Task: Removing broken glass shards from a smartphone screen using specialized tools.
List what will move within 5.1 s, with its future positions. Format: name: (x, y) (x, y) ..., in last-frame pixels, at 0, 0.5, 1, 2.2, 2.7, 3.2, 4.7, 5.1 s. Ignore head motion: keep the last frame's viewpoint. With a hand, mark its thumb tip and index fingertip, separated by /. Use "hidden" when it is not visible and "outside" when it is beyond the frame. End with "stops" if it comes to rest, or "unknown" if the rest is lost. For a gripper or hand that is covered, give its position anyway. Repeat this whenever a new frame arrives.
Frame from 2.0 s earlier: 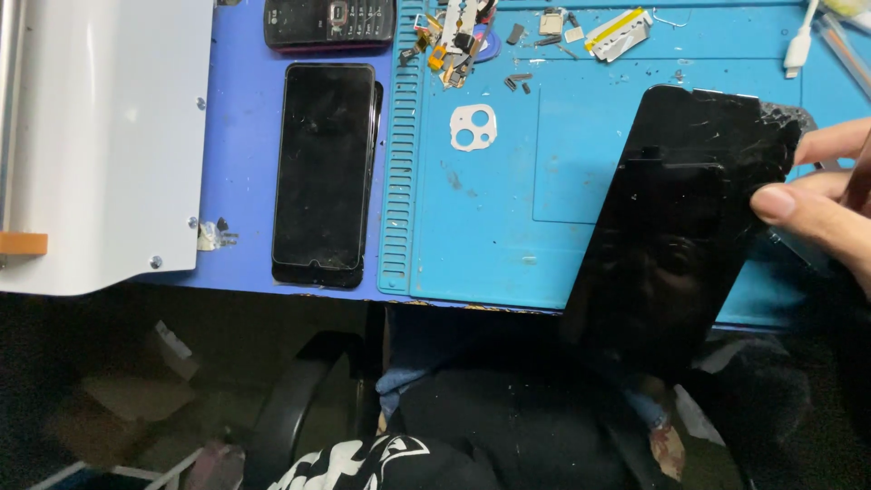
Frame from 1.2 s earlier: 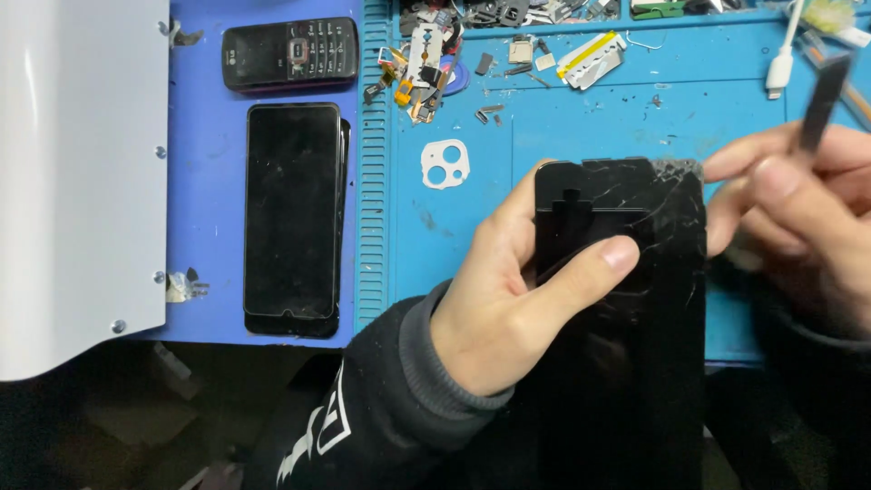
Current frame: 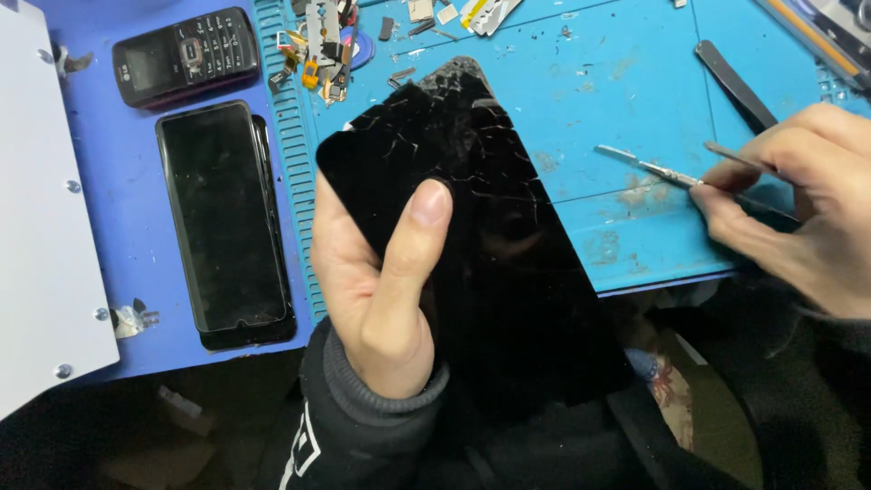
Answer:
cracked black phone screen: (476, 252) (504, 310) (487, 292) (495, 293) (497, 291) (495, 291) (491, 299) (488, 300)
silver scalpel with ribbed handle: (755, 165) (716, 150) (675, 134) (683, 179) (668, 169) (648, 155) stops
thin metal spatula tool: (694, 184) (694, 134) (694, 134) hidden hidden hidden hidden hidden
left hand: (440, 197)/(428, 137) (476, 247)/(473, 184) (464, 245)/(459, 173) (496, 266)/(479, 158) (497, 259)/(478, 157) (486, 250)/(465, 157) (469, 244)/(447, 158) (477, 252)/(479, 179)

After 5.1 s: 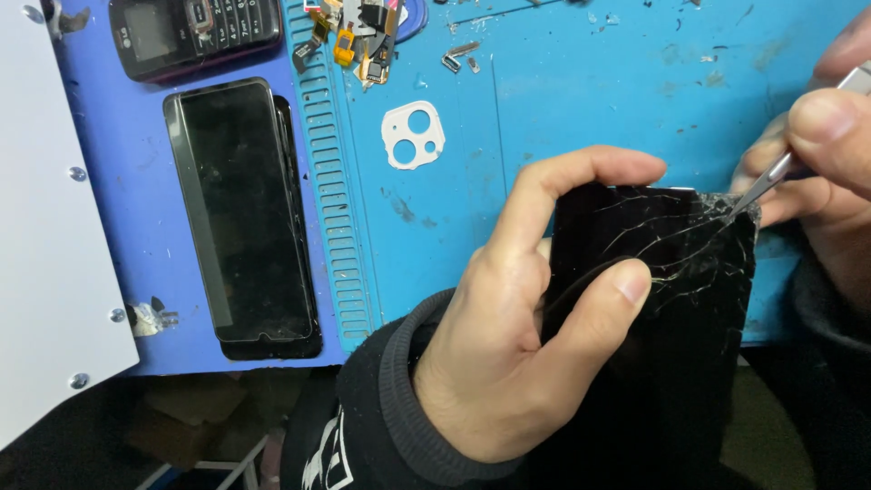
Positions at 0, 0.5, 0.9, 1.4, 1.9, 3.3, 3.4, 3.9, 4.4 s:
silver scalpel with ribbed handle: (806, 144) (799, 149) (790, 150) (801, 152) (806, 153) (815, 147) (800, 151) (754, 165) (742, 173)
left hand: (634, 283)/(636, 181) (637, 280)/(634, 192) (636, 280)/(634, 184) (641, 283)/(641, 190) (639, 279)/(634, 172) (644, 273)/(617, 154) (636, 272)/(584, 120) (651, 304)/(552, 96) (648, 306)/(565, 109)
right hand: (825, 105)/(828, 77) (817, 112)/(818, 100) (822, 112)/(813, 102) (840, 107)/(812, 99) (826, 108)/(820, 91) (841, 114)/(816, 95) (832, 123)/(803, 111) (726, 173)/(730, 174) (753, 164)/(750, 169)

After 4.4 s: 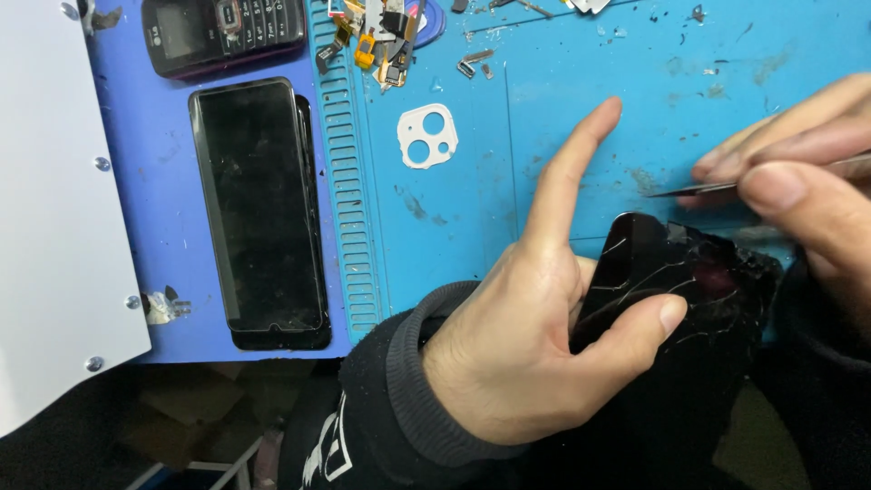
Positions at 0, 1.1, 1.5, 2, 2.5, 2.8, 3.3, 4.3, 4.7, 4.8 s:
silver scalpel with ribbed handle: (762, 181) (799, 162) (816, 151) (818, 155) (822, 147) (818, 144) (813, 145) (810, 137) stops
left hand: (665, 311)/(588, 112) (682, 311)/(613, 107) (680, 310)/(609, 108) (677, 309)/(607, 107) (690, 313)/(648, 113) (684, 313)/(654, 119) (685, 314)/(661, 130) (690, 302)/(699, 209) (691, 298)/(697, 210) (688, 297)/(693, 213)
right hand: (773, 173)/(770, 178) (853, 107)/(855, 58) (870, 109)/(861, 70) (859, 118)/(861, 75) (827, 120)/(845, 77) (817, 120)/(834, 85) (822, 119)/(829, 90) (806, 138)/(800, 119) (789, 144)/(791, 71) (784, 149)/(785, 78)

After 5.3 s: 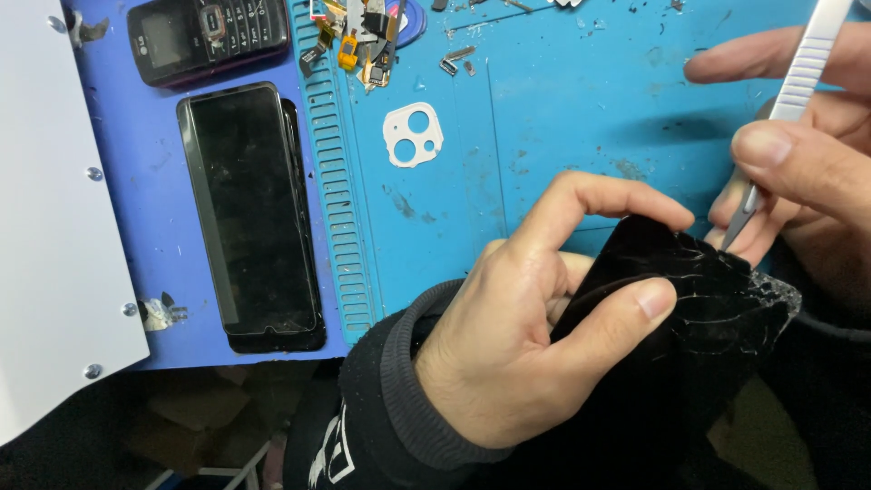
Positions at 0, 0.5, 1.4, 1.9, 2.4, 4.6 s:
silver scalpel with ribbed handle: (783, 122) (764, 121) (728, 125) (801, 115) (792, 118) hidden
left hand: (660, 292)/(665, 214) (661, 296)/(676, 219) (662, 310)/(657, 220) (642, 286)/(629, 195) (640, 284)/(623, 193) (646, 280)/(603, 198)
right hand: (756, 140)/(733, 78) (740, 151)/(695, 106) (712, 165)/(669, 116) (792, 101)/(774, 78) (774, 124)/(768, 119) unknown

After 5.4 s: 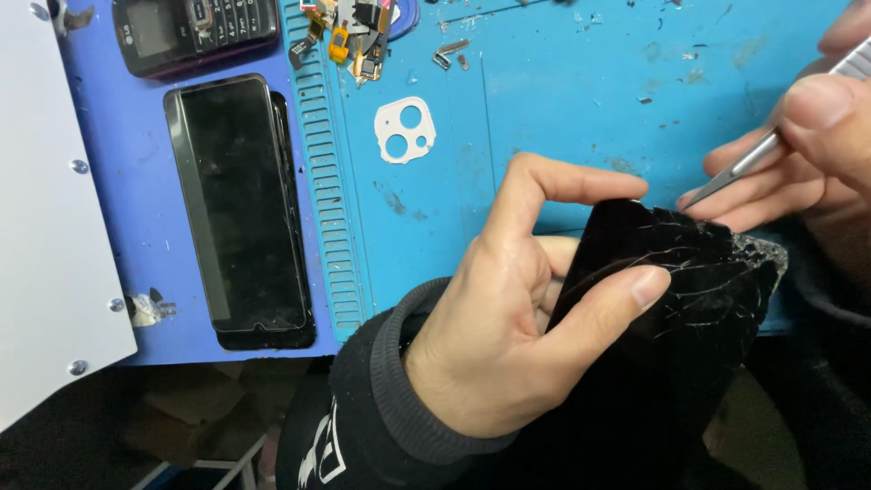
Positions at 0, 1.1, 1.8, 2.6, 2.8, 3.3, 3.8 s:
silver scalpel with ribbed handle: (783, 133) (765, 128) (768, 128) (779, 133) (774, 133) (767, 126) (760, 126)
right hand: (815, 87)/(808, 42) (768, 83)/(711, 88) (795, 90)/(793, 82) (786, 97)/(776, 148) (795, 96)/(794, 96) (786, 110)/(780, 88) (767, 113)/(771, 82)

